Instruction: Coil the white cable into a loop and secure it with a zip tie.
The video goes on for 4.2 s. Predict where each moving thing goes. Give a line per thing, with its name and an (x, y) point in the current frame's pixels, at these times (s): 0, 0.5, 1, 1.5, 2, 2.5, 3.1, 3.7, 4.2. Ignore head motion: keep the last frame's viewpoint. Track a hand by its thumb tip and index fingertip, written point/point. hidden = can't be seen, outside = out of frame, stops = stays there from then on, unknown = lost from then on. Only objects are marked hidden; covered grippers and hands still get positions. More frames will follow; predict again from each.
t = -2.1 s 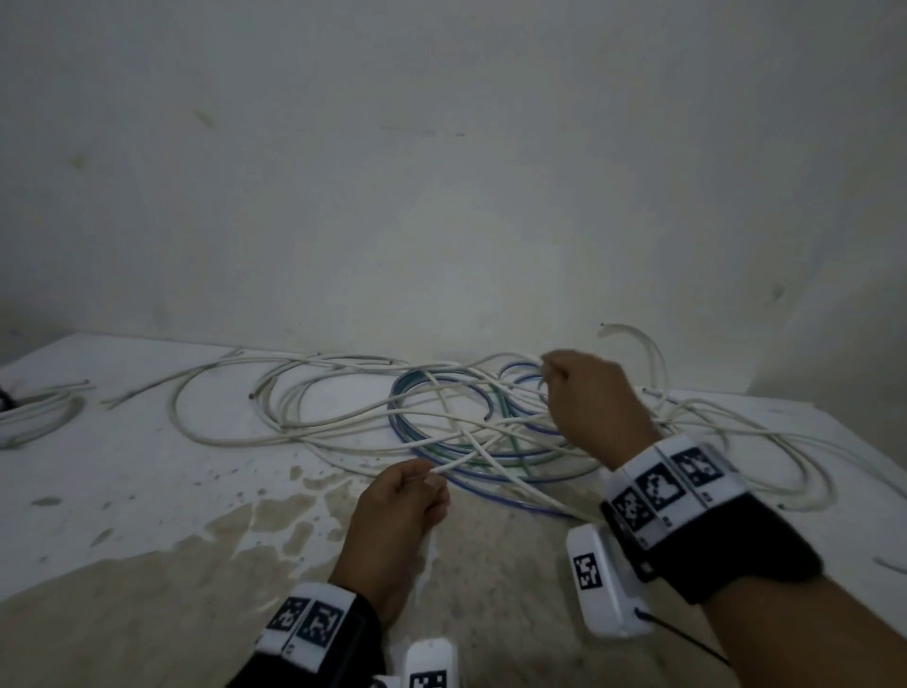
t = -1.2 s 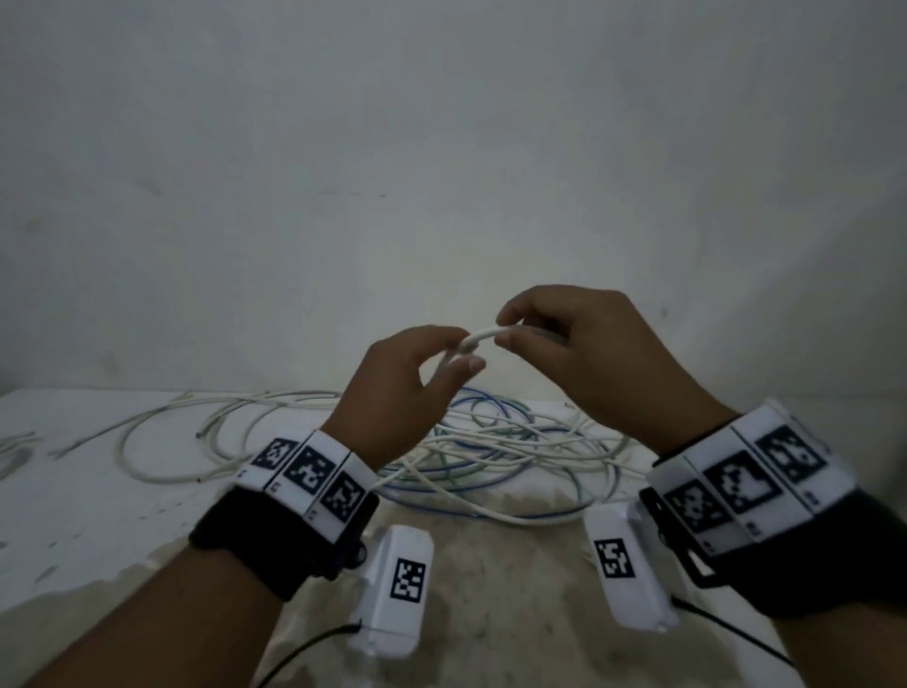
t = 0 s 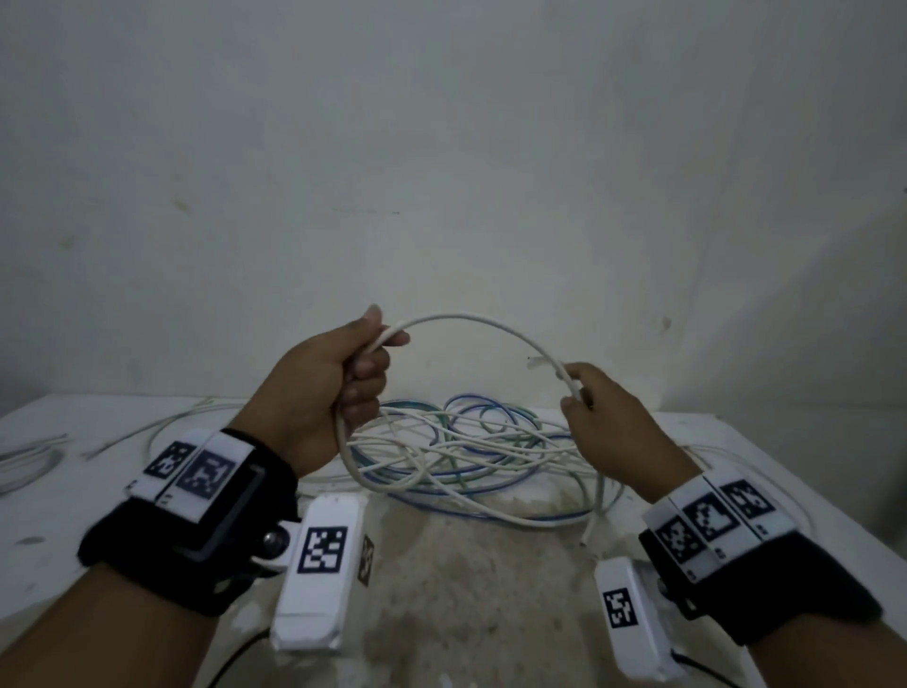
white cable: (468, 418) (441, 426) (417, 434) (418, 455) (427, 471) (462, 467) (453, 425) (490, 419) (520, 421)
left hand: (379, 308)/(403, 340) (357, 358)/(380, 369) (349, 373)/(373, 374) (378, 389)/(413, 402) (401, 419)/(425, 425) (462, 467)/(482, 452) (487, 469)/(491, 468) (494, 495)/(500, 495) (489, 485)/(486, 491)
right hand: (558, 392)/(551, 374) (547, 422)/(521, 426) (487, 460)/(474, 455) (491, 416)/(473, 451) (480, 434)/(452, 445) (463, 437)/(444, 440) (475, 409)/(446, 431) (521, 370)/(492, 391) (568, 363)/(543, 382)

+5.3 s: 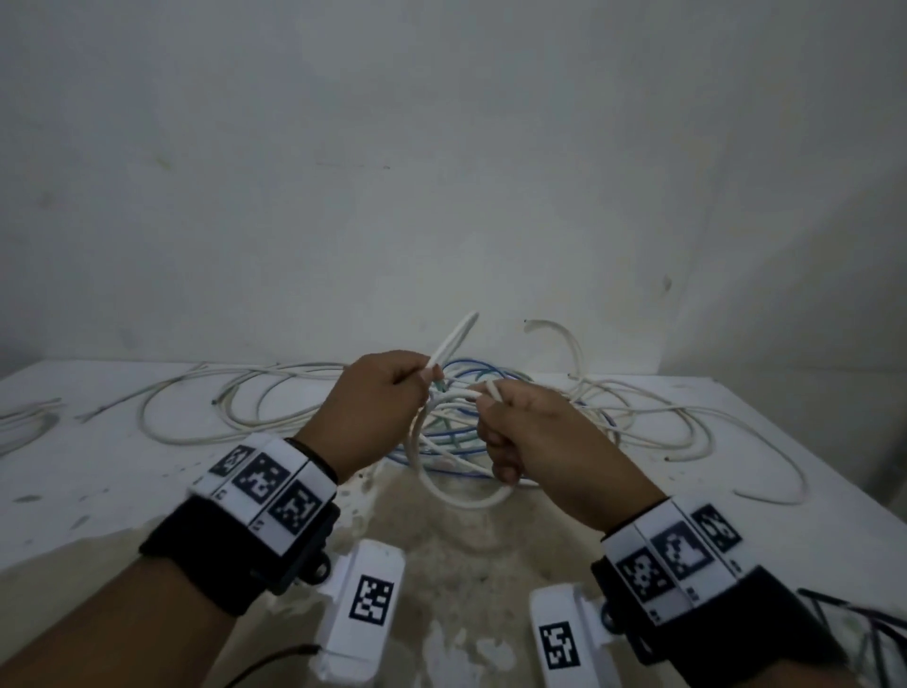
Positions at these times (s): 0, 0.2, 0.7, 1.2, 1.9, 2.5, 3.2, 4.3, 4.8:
white cable: (459, 433) (459, 431) (453, 439) (454, 462) (440, 415) (398, 366) (410, 421) (360, 385) (399, 400)
left hand: (427, 362)/(446, 380) (421, 373)/(440, 391) (417, 384)/(443, 380) (460, 391)/(457, 421) (439, 352)/(438, 387) (347, 324)/(390, 342) (388, 333)/(402, 378) (305, 324)/(305, 333) (359, 336)/(399, 355)
right hand: (478, 393)/(480, 416) (476, 383)/(476, 397) (463, 391)/(442, 380) (455, 404)/(466, 416) (441, 376)/(449, 334) (424, 297)/(424, 334) (411, 348)/(403, 358) (481, 458)/(461, 445) (414, 454)/(421, 482)

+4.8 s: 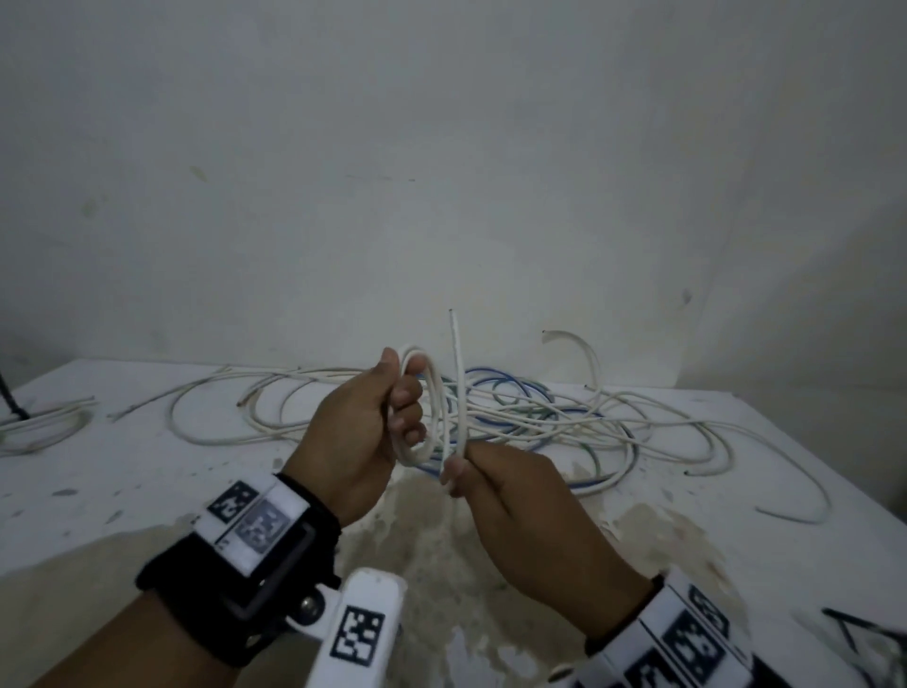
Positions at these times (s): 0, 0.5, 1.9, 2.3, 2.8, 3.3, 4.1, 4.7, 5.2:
white cable: (429, 407) (440, 422) (462, 511) (518, 523) (634, 570) (680, 630) (645, 614) (573, 533) (520, 492)
black zip tie: hidden hidden hidden hidden hidden hidden outside (702, 455) (528, 486)
left hand: (390, 344)/(428, 363) (444, 384)/(453, 420) (471, 425)/(486, 478) (513, 425)/(513, 461) (618, 467)/(627, 492) (637, 524)/(676, 545) (600, 523)/(638, 530) (530, 467)/(556, 464) (480, 438)/(505, 443)
right hand: (447, 460)/(449, 488) (433, 431)/(422, 454) (487, 454)/(464, 422) (534, 446)/(514, 456) (642, 512)/(619, 481) (667, 532)/(664, 500) outside (734, 499)/(779, 553) (542, 506)/(546, 535)

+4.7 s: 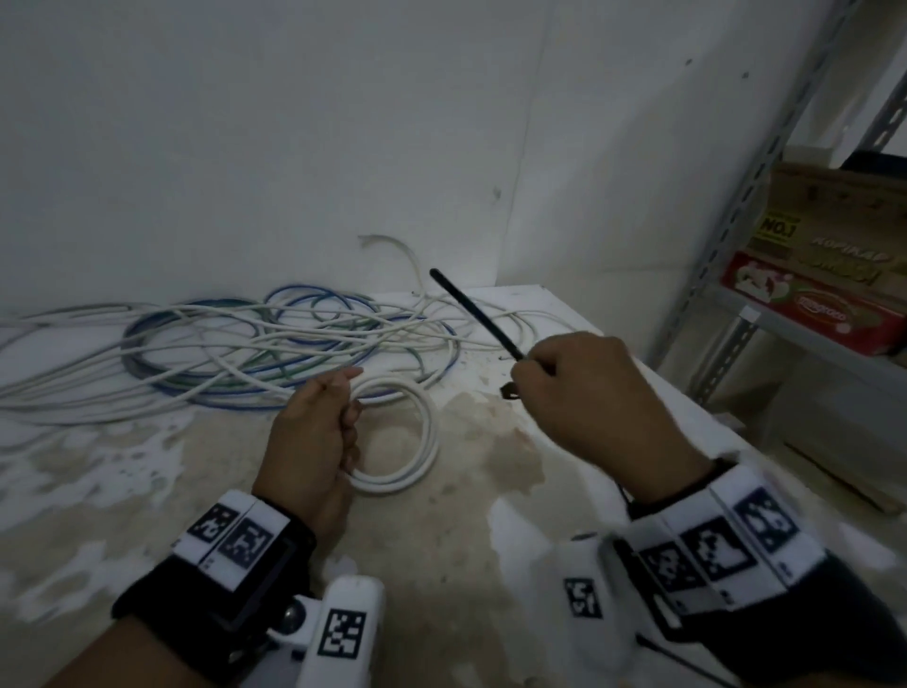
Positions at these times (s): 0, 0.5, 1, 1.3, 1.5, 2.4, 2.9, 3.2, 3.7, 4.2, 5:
white cable: (387, 434) (331, 407) (337, 409) (339, 414) (338, 420) (334, 435) (330, 436) (337, 435) (339, 434) (341, 434) (347, 430)
black zip tie: (489, 329) (335, 398) (331, 361) (329, 365) (308, 363) (318, 371) (329, 384) (354, 368) (355, 373) (357, 374) (364, 367)
left hand: (335, 378)/(363, 369) (275, 357)/(306, 357) (312, 367)/(340, 369) (317, 365)/(337, 371) (315, 363)/(324, 375) (318, 354)/(326, 333) (318, 355)/(329, 330) (341, 358)/(357, 372) (340, 358)/(357, 377) (345, 362)/(360, 379) (345, 364)/(362, 392)
right hand: (517, 366)/(549, 403) (354, 416)/(357, 443) (347, 391)/(327, 397) (350, 393)/(325, 408) (346, 384)/(321, 396) (328, 375)/(318, 368) (351, 363)/(348, 328) (367, 353)/(357, 325) (363, 356)/(350, 340) (362, 351)/(348, 354) (369, 349)/(362, 343)

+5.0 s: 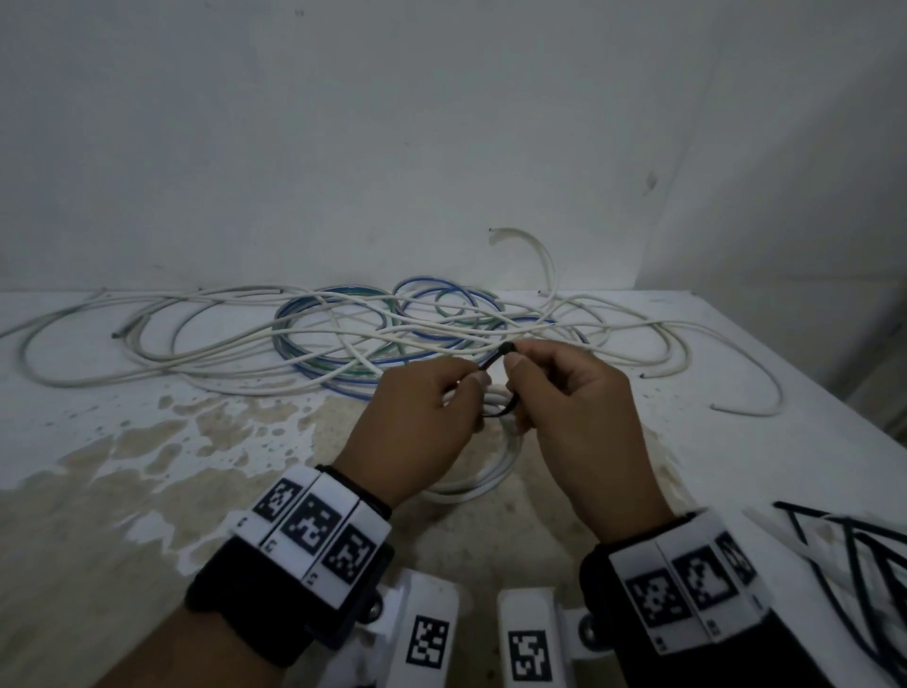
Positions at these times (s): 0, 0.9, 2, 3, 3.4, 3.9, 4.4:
white cable: (475, 444) (483, 445) (488, 438) (487, 472) (495, 477) (498, 467) (500, 487)
black zip tie: (500, 377) (507, 378) (515, 365) (524, 364) (524, 371) (500, 389) (513, 388)
left hand: (479, 370)/(494, 403) (499, 376)/(513, 416) (477, 352)/(497, 377) (499, 392)/(504, 400) (483, 393)/(504, 401) (467, 377)/(476, 410) (496, 395)/(505, 393)
right hand: (508, 358)/(505, 351) (502, 359)/(499, 370) (509, 354)/(498, 361) (534, 341)/(526, 348) (510, 368)/(503, 370) (508, 379)/(499, 374) (506, 381)/(502, 389)

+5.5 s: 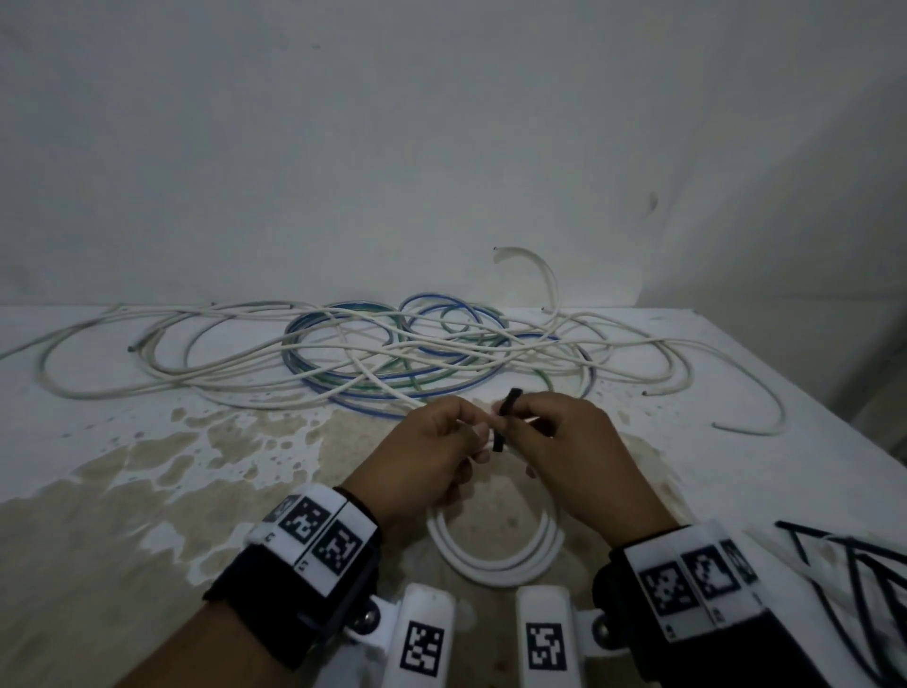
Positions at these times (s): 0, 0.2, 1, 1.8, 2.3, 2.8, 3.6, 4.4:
white cable: (496, 511) (507, 501) (193, 417) outside outside outside outside hidden
black zip tie: (505, 414) (517, 392) (291, 347) outside outside outside outside hidden
left hand: (482, 424)/(488, 436) (492, 420)/(498, 432) (81, 429)/(108, 400) outside outside outside outside (347, 396)/(355, 399)
right hand: (496, 416)/(488, 425) (508, 399)/(504, 418) (233, 375)/(216, 388) outside (42, 385)/(25, 397) (47, 384)/(29, 399) (57, 375)/(29, 389) (449, 399)/(440, 430)

